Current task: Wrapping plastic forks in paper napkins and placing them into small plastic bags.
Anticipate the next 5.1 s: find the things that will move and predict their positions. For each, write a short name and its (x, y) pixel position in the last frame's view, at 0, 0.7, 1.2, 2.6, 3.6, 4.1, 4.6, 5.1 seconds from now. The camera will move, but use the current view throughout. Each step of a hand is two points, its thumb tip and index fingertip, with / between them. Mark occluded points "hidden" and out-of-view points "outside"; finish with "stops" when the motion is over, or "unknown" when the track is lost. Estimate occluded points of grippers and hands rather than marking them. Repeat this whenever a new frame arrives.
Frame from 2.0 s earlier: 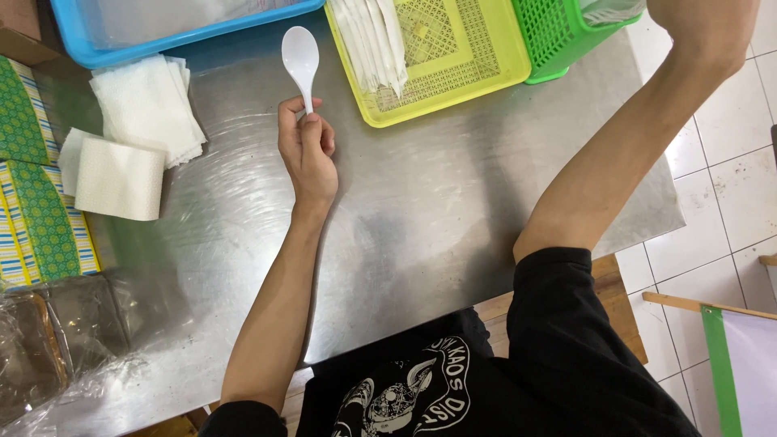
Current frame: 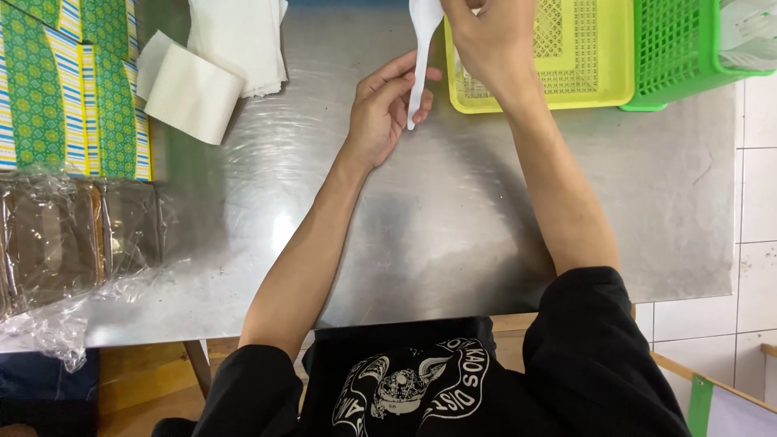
white plastic spoon: (421, 55) (417, 54) (383, 40) (388, 55) (390, 57) (391, 55) (410, 34) (398, 49)
white plastic fork: (422, 49) (418, 52) (383, 38) (387, 52) (390, 54) (391, 53) (410, 34) (398, 49)
white paper napkin: (237, 39) (237, 39) (237, 39) (245, 31) (353, 32) (363, 55) (368, 49) (378, 58)
left hand: (412, 77)/(430, 48) (417, 74)/(428, 55) (385, 54)/(391, 28) (251, 41)/(251, 45) (315, 29)/(319, 37) (344, 36)/(344, 17) (337, 34)/(351, 25) (355, 39)/(370, 33)
right hand: outside/(474, 7) outside/(471, 14) (381, 28)/(377, 37) (392, 46)/(378, 54) (393, 56)/(380, 66) (393, 55)/(383, 64) (410, 25)/(403, 39) (393, 40)/(391, 51)

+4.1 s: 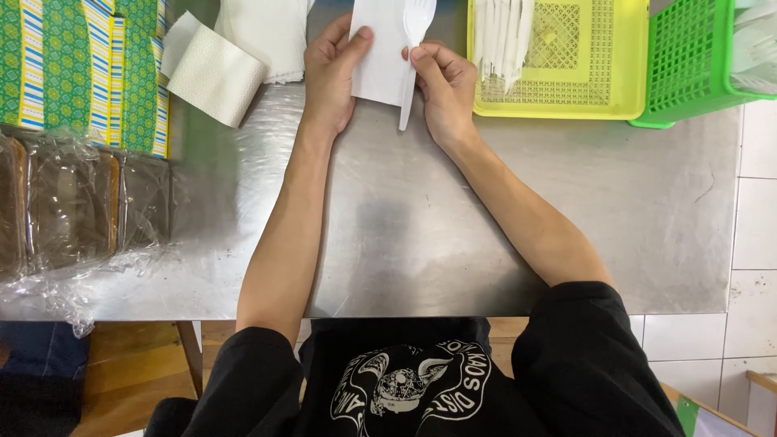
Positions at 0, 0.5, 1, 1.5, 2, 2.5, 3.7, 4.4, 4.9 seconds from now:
white plastic spoon: (413, 51) (435, 31) (421, 45) (414, 48) (399, 49) (381, 45) (390, 48) (392, 46) (391, 39)
white plastic fork: (413, 49) (435, 31) (421, 45) (414, 46) (398, 47) (380, 43) (389, 45) (391, 43) (390, 34)
white paper napkin: (382, 51) (387, 47) (398, 56) (398, 55) (408, 57) (393, 48) (397, 52) (400, 48) (399, 44)
left hand: (369, 29)/(370, 11) (362, 26)/(375, 19) (379, 32)/(394, 28) (382, 34)/(398, 30) (400, 42)/(403, 52) (377, 31)/(381, 33) (392, 40)/(390, 34) (397, 44)/(391, 37) (396, 41)/(392, 30)
right hand: (415, 51)/(404, 59) (436, 21)/(427, 35) (418, 35)/(414, 46) (412, 42)/(415, 27) (400, 52)/(404, 50) (391, 75)/(397, 56) (402, 75)/(406, 58) (403, 73)/(406, 55) (403, 69)/(408, 51)

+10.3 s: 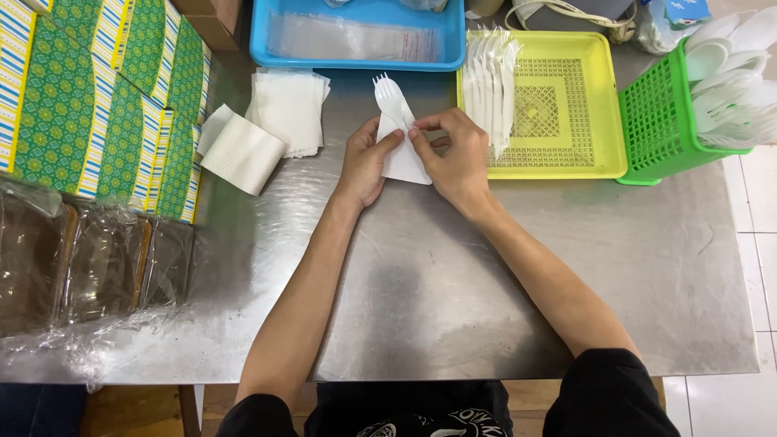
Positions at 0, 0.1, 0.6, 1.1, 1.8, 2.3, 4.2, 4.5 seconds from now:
white plastic spoon: (402, 126) (403, 127) (393, 122) (393, 120) (396, 120) (396, 118) (387, 116) (399, 113)
white plastic fork: (401, 123) (401, 124) (392, 120) (392, 118) (394, 118) (395, 115) (385, 114) (397, 110)
white paper napkin: (403, 148) (403, 149) (393, 137) (398, 135) (399, 137) (401, 138) (402, 137) (415, 135)
left hand: (405, 131)/(403, 117) (400, 128)/(402, 118) (392, 117)/(394, 115) (394, 112)/(394, 108) (392, 119)/(390, 113) (395, 120)/(394, 116) (393, 119)/(380, 109) (405, 120)/(391, 107)
right hand: (413, 131)/(417, 127) (410, 135)/(413, 131) (398, 151)/(396, 144) (406, 139)/(414, 121) (404, 140)/(414, 123) (408, 134)/(415, 120) unknown

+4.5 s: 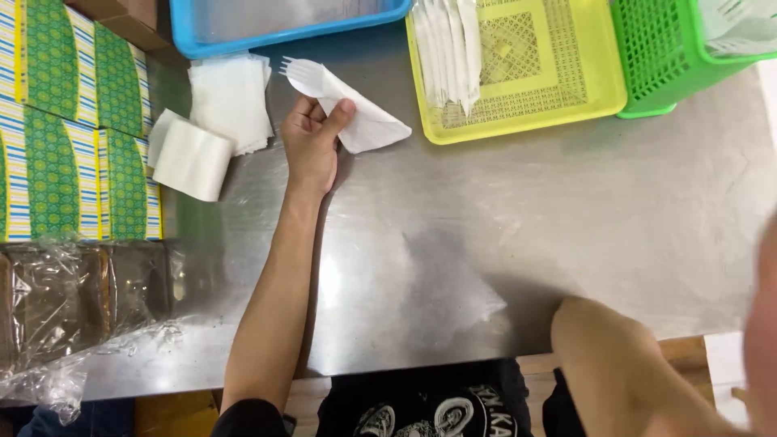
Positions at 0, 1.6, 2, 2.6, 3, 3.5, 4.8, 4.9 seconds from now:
white plastic spoon: (342, 97) (340, 109) (325, 97) (323, 111) (328, 107) (331, 106) (321, 110) (324, 110)
white plastic fork: (340, 95) (337, 106) (322, 96) (319, 110) (325, 106) (328, 105) (318, 108) (321, 108)
white paper napkin: (364, 119) (359, 129) (341, 124) (339, 133) (347, 127) (348, 124) (334, 118) (336, 118)
left hand: (349, 104)/(333, 92) (346, 112)/(336, 104) (336, 108)/(326, 104) (333, 121)/(322, 105) (338, 115)/(328, 100) (336, 111)/(328, 102) (321, 103)/(323, 89) (322, 102)/(327, 92)

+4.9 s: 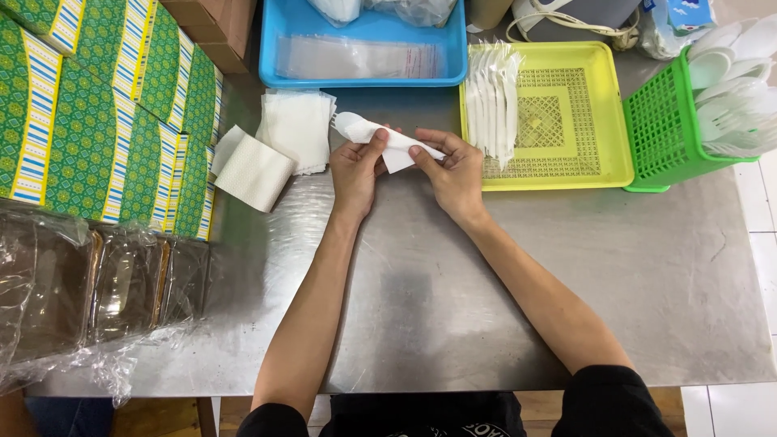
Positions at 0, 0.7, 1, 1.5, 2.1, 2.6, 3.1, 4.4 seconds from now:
white paper napkin: (396, 147) (399, 151) (397, 149) (393, 148) (388, 139) (391, 143) (392, 145) (383, 126)
left hand: (386, 132)/(387, 124) (405, 141)/(395, 131) (404, 137)/(393, 128) (405, 139)/(396, 135) (399, 140)/(391, 146) (406, 133)/(397, 140) (395, 136)/(390, 148) (399, 136)/(397, 124)
right hand: (412, 147)/(418, 131) (410, 147)/(414, 143) (410, 150)/(416, 143) (413, 151)/(417, 145) (419, 147)/(423, 143) (414, 151)/(418, 147) (409, 153)/(416, 145) (401, 157)/(409, 145)

